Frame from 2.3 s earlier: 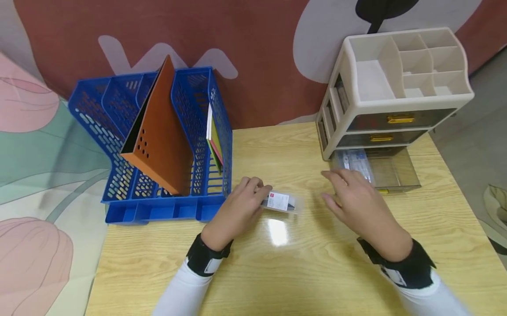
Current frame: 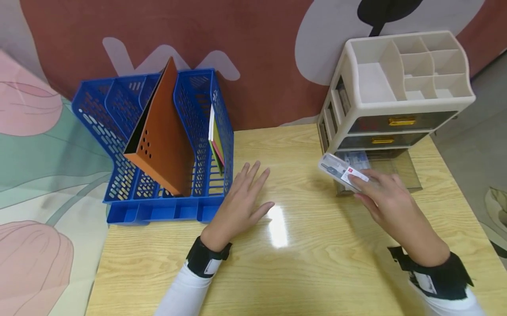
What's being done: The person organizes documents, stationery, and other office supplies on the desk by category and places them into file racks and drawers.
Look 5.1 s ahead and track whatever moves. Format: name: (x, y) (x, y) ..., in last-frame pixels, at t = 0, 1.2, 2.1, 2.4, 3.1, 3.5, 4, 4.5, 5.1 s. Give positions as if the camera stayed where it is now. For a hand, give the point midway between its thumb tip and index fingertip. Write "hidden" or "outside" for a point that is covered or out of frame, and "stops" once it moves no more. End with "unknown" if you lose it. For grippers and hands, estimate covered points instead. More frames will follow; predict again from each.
small clear plastic stationery case with white label: (345, 173) (387, 168) (380, 165) (380, 166) (382, 167) (381, 163) stops
left hand: (273, 187) (270, 205) (270, 208) (270, 208) (268, 197) (269, 193) unknown
right hand: (355, 187) (399, 180) (384, 167) (380, 165) (393, 171) (416, 184) (407, 193) (392, 191) (387, 178)

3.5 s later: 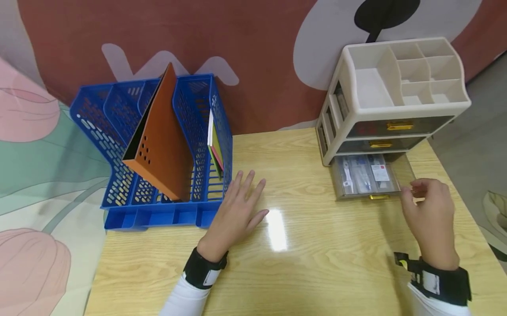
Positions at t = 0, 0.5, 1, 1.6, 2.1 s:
translucent gray drawer with gold handle: (375, 178) (375, 178) (376, 179) (374, 173) (370, 165)
right hand: (414, 187) (405, 196) (391, 194) (386, 182) (381, 168)

